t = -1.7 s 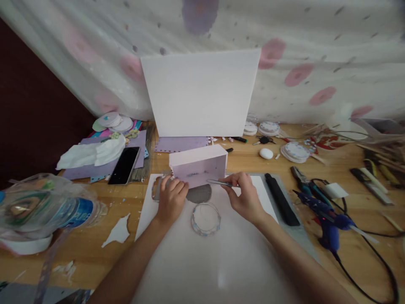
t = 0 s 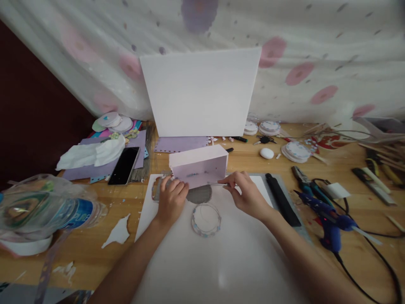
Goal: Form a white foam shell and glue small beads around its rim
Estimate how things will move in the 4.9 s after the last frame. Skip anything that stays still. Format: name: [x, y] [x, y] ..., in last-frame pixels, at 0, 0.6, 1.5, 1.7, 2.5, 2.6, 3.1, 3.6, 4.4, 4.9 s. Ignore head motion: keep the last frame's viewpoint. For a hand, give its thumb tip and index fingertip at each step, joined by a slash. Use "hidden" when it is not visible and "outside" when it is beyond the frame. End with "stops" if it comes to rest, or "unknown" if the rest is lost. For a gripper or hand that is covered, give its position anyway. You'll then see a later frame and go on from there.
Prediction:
pale pink cardboard box: [199, 165] [197, 159] [192, 153] stops
teal tweezers: [223, 184] [235, 186] [227, 189] [225, 192] [224, 191] [226, 188] [237, 185] [250, 204] [212, 252] [201, 229]
small pale blue bead: hidden hidden hidden hidden [205, 191] [205, 187] [215, 180] [224, 195] [195, 212] [200, 196]
left hand: [185, 187]/[191, 187] [183, 179]/[189, 179] [201, 190]/[203, 187] [203, 191]/[203, 191] [202, 191]/[203, 193] [201, 191]/[203, 192] [205, 243]/[211, 205] [189, 230]/[213, 214] [207, 222]/[213, 238] [203, 207]/[203, 223]
right hand: [229, 186]/[233, 190] [238, 186]/[252, 192] [227, 189]/[240, 195] [224, 191]/[237, 197] [225, 190]/[239, 195] [228, 189]/[242, 194] [240, 186]/[256, 192] [254, 208]/[273, 219] [240, 260]/[240, 278] unknown

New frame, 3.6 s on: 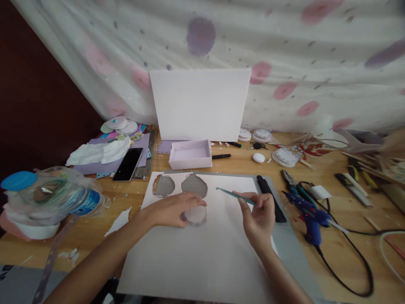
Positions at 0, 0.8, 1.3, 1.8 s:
teal tweezers: [238, 196] [204, 231] [196, 216] [193, 218]
small pale blue bead: [217, 188] [191, 200] [196, 189] [197, 193]
left hand: [185, 220]/[207, 206] [200, 207]/[205, 222] [198, 197]/[198, 212] [199, 201]/[197, 214]
right hand: [242, 199]/[257, 208] [228, 244]/[228, 256] unknown

